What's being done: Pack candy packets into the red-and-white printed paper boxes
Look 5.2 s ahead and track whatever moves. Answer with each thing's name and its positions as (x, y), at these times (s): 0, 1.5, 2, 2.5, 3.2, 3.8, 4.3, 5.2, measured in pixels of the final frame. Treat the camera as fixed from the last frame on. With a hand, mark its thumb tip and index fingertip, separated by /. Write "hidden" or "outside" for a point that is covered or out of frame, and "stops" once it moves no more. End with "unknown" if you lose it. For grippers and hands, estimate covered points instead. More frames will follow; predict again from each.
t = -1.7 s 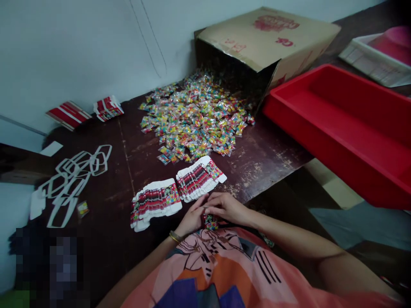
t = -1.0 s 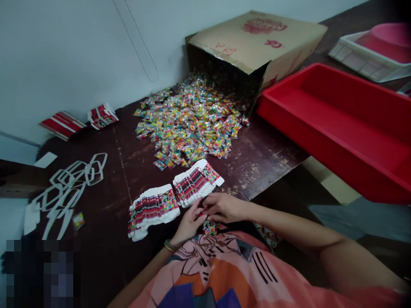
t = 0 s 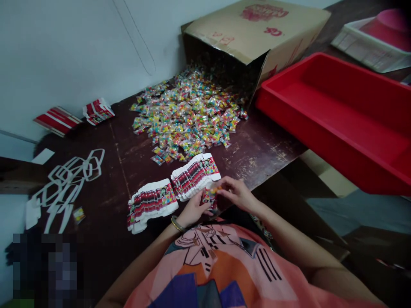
red-and-white printed paper box: (209, 202) (206, 197) (226, 200) hidden hidden hidden hidden hidden
red-and-white printed paper box: (209, 166) (209, 166) (209, 166) (206, 165) (206, 196) (208, 200) (200, 215) (197, 219)
left hand: (214, 203)/(213, 191) (204, 189)/(212, 187) (211, 197)/(214, 185) (209, 187)/(211, 186) (215, 206)/(215, 204) (209, 197)/(205, 186) (200, 204)/(200, 205) (201, 215)/(206, 199)
right hand: (220, 191)/(218, 187) (211, 188)/(202, 187) (228, 193)/(220, 191) (216, 176)/(212, 171) (209, 200)/(211, 199) (215, 185)/(216, 185) (211, 200)/(207, 199) (199, 208)/(194, 208)

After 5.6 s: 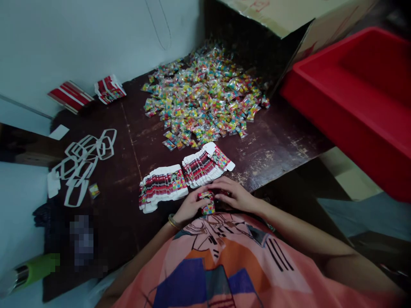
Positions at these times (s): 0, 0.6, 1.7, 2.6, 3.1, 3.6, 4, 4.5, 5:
red-and-white printed paper box: (207, 203) (209, 179) (220, 186) (257, 196) hidden hidden hidden hidden hidden
red-and-white printed paper box: (221, 158) (221, 158) (221, 158) (221, 158) (210, 179) (215, 192) (219, 191) (218, 204) (214, 204)
left hand: (211, 202)/(214, 188) (210, 182)/(208, 175) (219, 188)/(223, 182) (223, 188)/(226, 179) (211, 173)/(217, 169) (229, 199)/(226, 197) (225, 182)/(221, 181) (217, 195)/(219, 188) (212, 202)/(216, 182)
right hand: (217, 199)/(208, 193) (220, 177)/(222, 173) (218, 186)/(214, 182) (240, 188)/(233, 188) (224, 191)/(217, 187) (219, 191)/(225, 192) (224, 183)/(222, 180) (222, 198)/(218, 194) (215, 195)/(208, 195)

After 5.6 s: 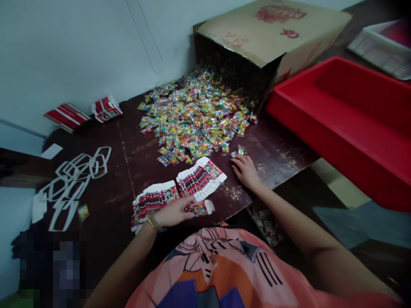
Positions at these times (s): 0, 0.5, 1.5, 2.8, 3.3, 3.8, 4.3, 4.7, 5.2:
red-and-white printed paper box: (200, 208) (214, 193) (213, 203) (212, 207) (248, 214) hidden hidden hidden hidden
red-and-white printed paper box: (213, 169) (213, 169) (213, 169) (213, 169) (213, 169) (208, 182) (211, 207) (216, 207) (217, 221)
colorful candy packet: hidden (234, 189) (217, 193) hidden hidden hidden hidden hidden hidden
colorful candy packet: (241, 151) (247, 168) stops
left hand: (194, 216)/(199, 207) (219, 202)/(216, 190) (221, 208)/(220, 197) (213, 200)/(220, 198) (216, 203)/(221, 196) (205, 190)/(213, 189) (224, 212)/(220, 209) (218, 201)/(215, 194) (215, 212)/(215, 201)
right hand: (234, 165)/(230, 159) (235, 206)/(234, 191) (222, 192)/(216, 191) (217, 198)/(211, 196) (236, 201)/(230, 201) (224, 191)/(219, 189) (209, 204)/(211, 200) (218, 201)/(218, 192) (218, 217)/(215, 210)

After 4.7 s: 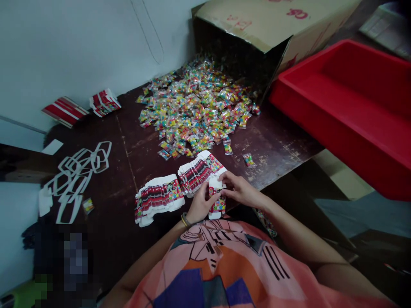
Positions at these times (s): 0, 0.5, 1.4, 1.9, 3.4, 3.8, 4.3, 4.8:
red-and-white printed paper box: (217, 198) (219, 212) (204, 212) (219, 194) (214, 200) (214, 198) (218, 201) (226, 200)
colorful candy packet: (249, 160) (249, 160) (236, 170) (228, 177) hidden hidden hidden hidden
left hand: (219, 193)/(216, 186) (216, 204)/(216, 194) (196, 212)/(203, 206) (225, 203)/(226, 189) (214, 196)/(221, 192) (219, 200)/(221, 188) (223, 200)/(227, 193) (226, 198)/(230, 190)
right hand: (219, 193)/(219, 184) (220, 209)/(216, 202) (242, 174)/(239, 164) (223, 180)/(227, 177) (218, 198)/(210, 196) (219, 188)/(213, 187) (222, 190)/(216, 189) (231, 189)/(223, 187)

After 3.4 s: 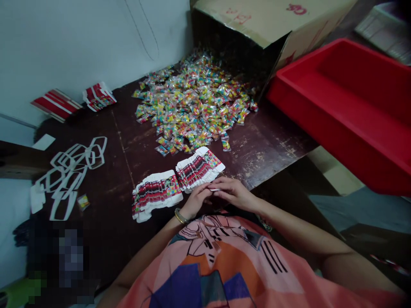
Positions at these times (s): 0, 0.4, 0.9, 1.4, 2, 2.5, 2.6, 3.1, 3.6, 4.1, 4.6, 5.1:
red-and-white printed paper box: (213, 194) (212, 192) (217, 196) (224, 195) hidden hidden hidden hidden hidden hidden hidden hidden
red-and-white printed paper box: (213, 159) (213, 159) (213, 159) (213, 159) (212, 161) (210, 166) (203, 184) (200, 183) (211, 195) (210, 195) (211, 209) (208, 208)
left hand: (213, 191)/(219, 187) (217, 195)/(219, 183) (221, 195)/(225, 188) (225, 192)/(228, 185) (209, 190)/(212, 188) (204, 182)/(212, 180) (202, 182)/(210, 178) (208, 192)/(208, 175) (217, 212)/(222, 205) (209, 188)/(202, 181) (210, 200)/(209, 186) (210, 210)/(208, 186)
right hand: (217, 192)/(209, 191) (217, 183)/(211, 183) (220, 185)/(215, 184) (229, 184)/(221, 182) (221, 169)/(214, 165) (218, 177)/(212, 172) (216, 194)/(207, 187) (212, 190)/(207, 180) (214, 202)/(218, 204) (217, 184)/(218, 183) (212, 203)/(209, 198) (209, 201)/(204, 204)

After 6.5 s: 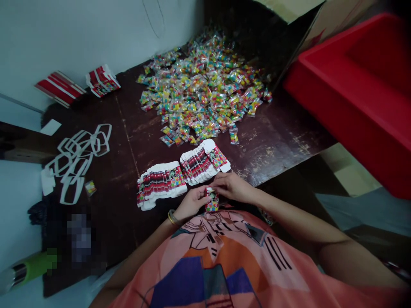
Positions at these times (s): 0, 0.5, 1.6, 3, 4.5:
red-and-white printed paper box: (212, 200) (205, 199) (209, 187) (212, 182) hidden
red-and-white printed paper box: (217, 157) (217, 157) (217, 157) (217, 157) (209, 192)
colorful candy packet: (234, 136) (234, 136) (212, 175) hidden hidden
left hand: (216, 199)/(218, 190) (206, 200)/(212, 183) (215, 192)/(213, 177) (214, 181)/(220, 173) (230, 196)/(223, 191)
right hand: (216, 189)/(208, 190) (223, 164)/(214, 158) (217, 176)/(217, 173) (218, 173)/(212, 172) (217, 191)/(222, 193)

